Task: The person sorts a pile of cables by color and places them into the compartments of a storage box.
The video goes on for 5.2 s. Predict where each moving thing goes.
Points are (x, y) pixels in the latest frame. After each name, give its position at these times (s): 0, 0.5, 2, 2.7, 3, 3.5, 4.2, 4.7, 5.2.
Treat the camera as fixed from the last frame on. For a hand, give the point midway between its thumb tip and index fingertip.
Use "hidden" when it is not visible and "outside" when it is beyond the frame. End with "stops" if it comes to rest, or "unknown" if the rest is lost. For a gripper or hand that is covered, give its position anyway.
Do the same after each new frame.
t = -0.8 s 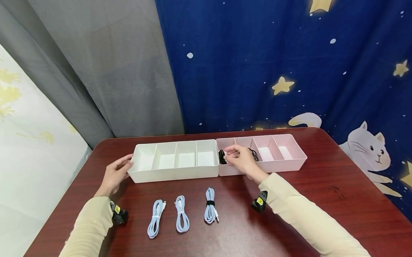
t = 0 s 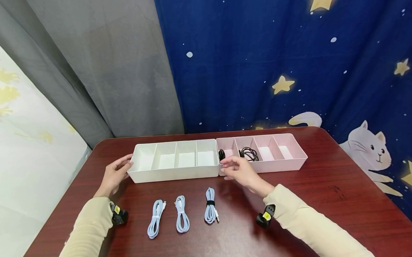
right hand: (218, 168) (214, 179) (208, 192) (207, 193) stops

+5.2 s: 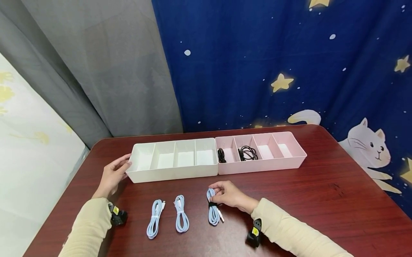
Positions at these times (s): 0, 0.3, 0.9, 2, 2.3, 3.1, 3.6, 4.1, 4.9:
light blue coiled cable with black strap: (213, 206) (214, 207) (214, 208) (221, 200) (223, 198) (221, 189) (216, 181) (215, 170) (209, 159)
right hand: (207, 195) (207, 196) (207, 197) (214, 187) (216, 185) (214, 176) (210, 169) (210, 158) (206, 148)

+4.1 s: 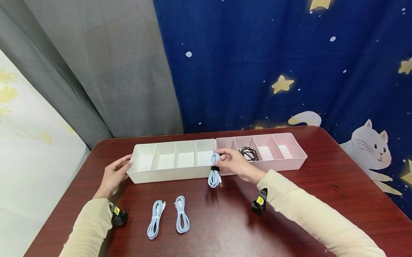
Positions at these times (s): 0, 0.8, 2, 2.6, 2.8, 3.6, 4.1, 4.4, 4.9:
light blue coiled cable with black strap: (215, 171) (210, 159) (206, 151) (205, 149) (205, 150) (203, 154) stops
right hand: (211, 158) (207, 148) (203, 141) (202, 139) (202, 140) (198, 145) stops

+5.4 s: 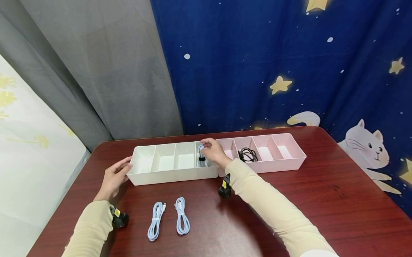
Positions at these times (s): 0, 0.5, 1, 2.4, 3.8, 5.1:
right hand: (197, 146) (198, 147) (198, 148) (181, 181) (179, 202) (177, 204)

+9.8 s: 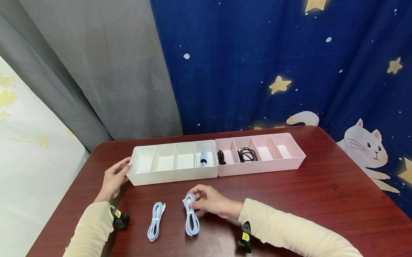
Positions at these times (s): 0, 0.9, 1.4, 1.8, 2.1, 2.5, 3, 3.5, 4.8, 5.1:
light blue coiled cable with white tie: (191, 213) (199, 190) (201, 179) (199, 171) (197, 167) (192, 165) (189, 163) (188, 159) (184, 153) (184, 153)
right hand: (184, 203) (194, 178) (197, 166) (195, 159) (193, 155) (189, 152) (185, 151) (183, 148) (180, 143) (180, 144)

